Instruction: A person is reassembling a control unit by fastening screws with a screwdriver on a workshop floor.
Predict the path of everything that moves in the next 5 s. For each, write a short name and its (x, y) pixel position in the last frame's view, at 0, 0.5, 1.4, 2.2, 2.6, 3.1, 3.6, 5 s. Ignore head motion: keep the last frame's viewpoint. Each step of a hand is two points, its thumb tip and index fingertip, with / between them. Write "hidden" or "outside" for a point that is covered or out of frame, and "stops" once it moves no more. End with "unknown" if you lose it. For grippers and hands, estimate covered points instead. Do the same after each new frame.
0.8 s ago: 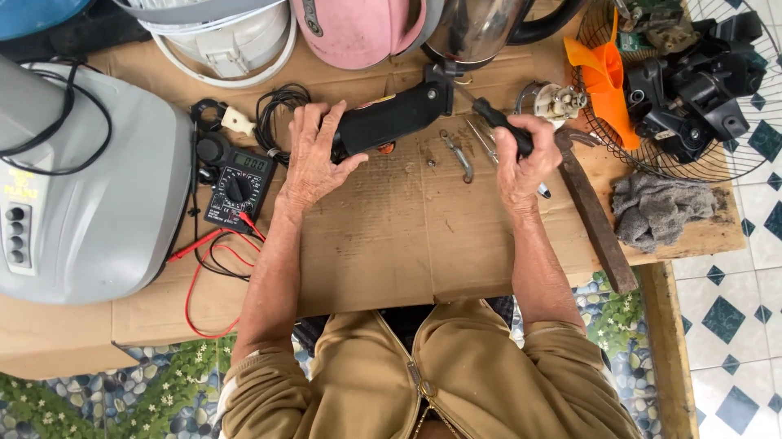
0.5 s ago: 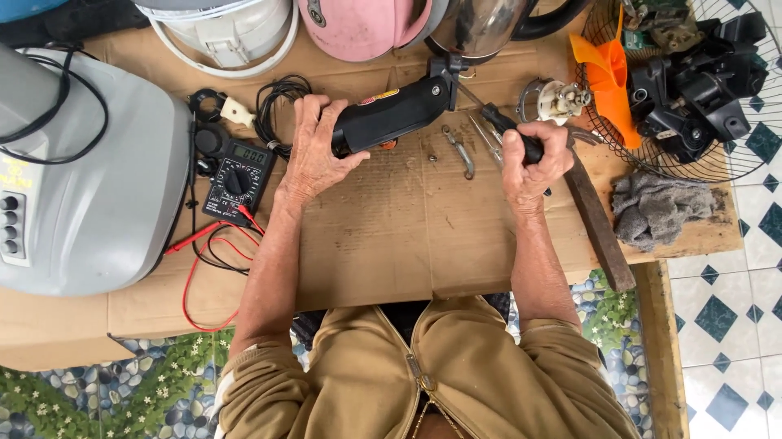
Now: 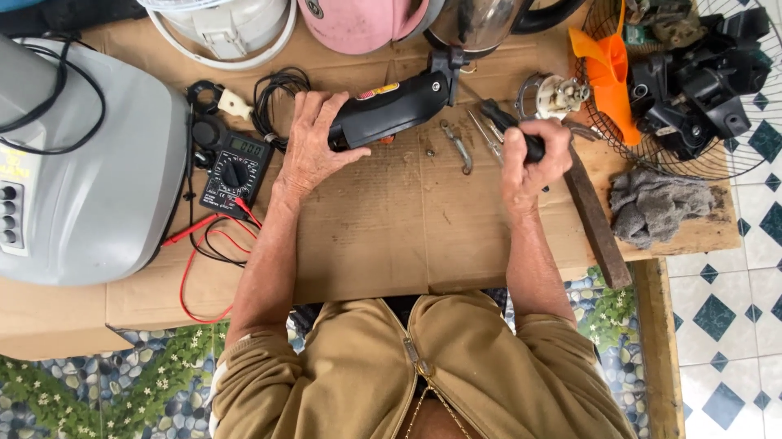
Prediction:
black plastic control unit: (390, 110) (389, 114) (397, 112) (408, 103) (410, 101) (410, 103) (408, 101) (396, 102)
black-handled screwdriver: (499, 116) (478, 123) (491, 127) (501, 116) (503, 120) (499, 120) (490, 104) (493, 88)
left hand: (370, 153)/(350, 95) (378, 148)/(355, 99) (373, 151)/(355, 92) (368, 143)/(373, 107) (370, 145)/(377, 110) (371, 146)/(381, 112) (373, 151)/(376, 110) (369, 143)/(350, 111)
right hand: (509, 128)/(515, 129) (487, 126)/(499, 128) (498, 131)/(506, 133) (509, 120)/(519, 119) (506, 130)/(519, 133) (498, 125)/(511, 129) (471, 109)/(486, 90) (502, 90)/(511, 85)

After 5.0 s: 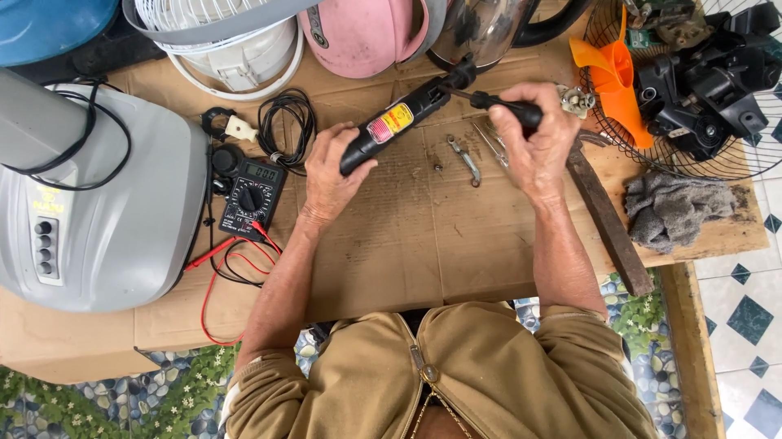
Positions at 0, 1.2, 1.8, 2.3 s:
black plastic control unit: (400, 119) (381, 134) stops
black-handled screwdriver: (491, 102) (503, 119) (475, 131) (464, 147)
left hand: (375, 160)/(355, 130) (361, 163)/(344, 129) (350, 152)/(345, 132) (339, 156)/(342, 136)
right hand: (500, 104)/(509, 99) (554, 112)/(539, 108) (487, 138)/(489, 125) (459, 162)/(480, 142)

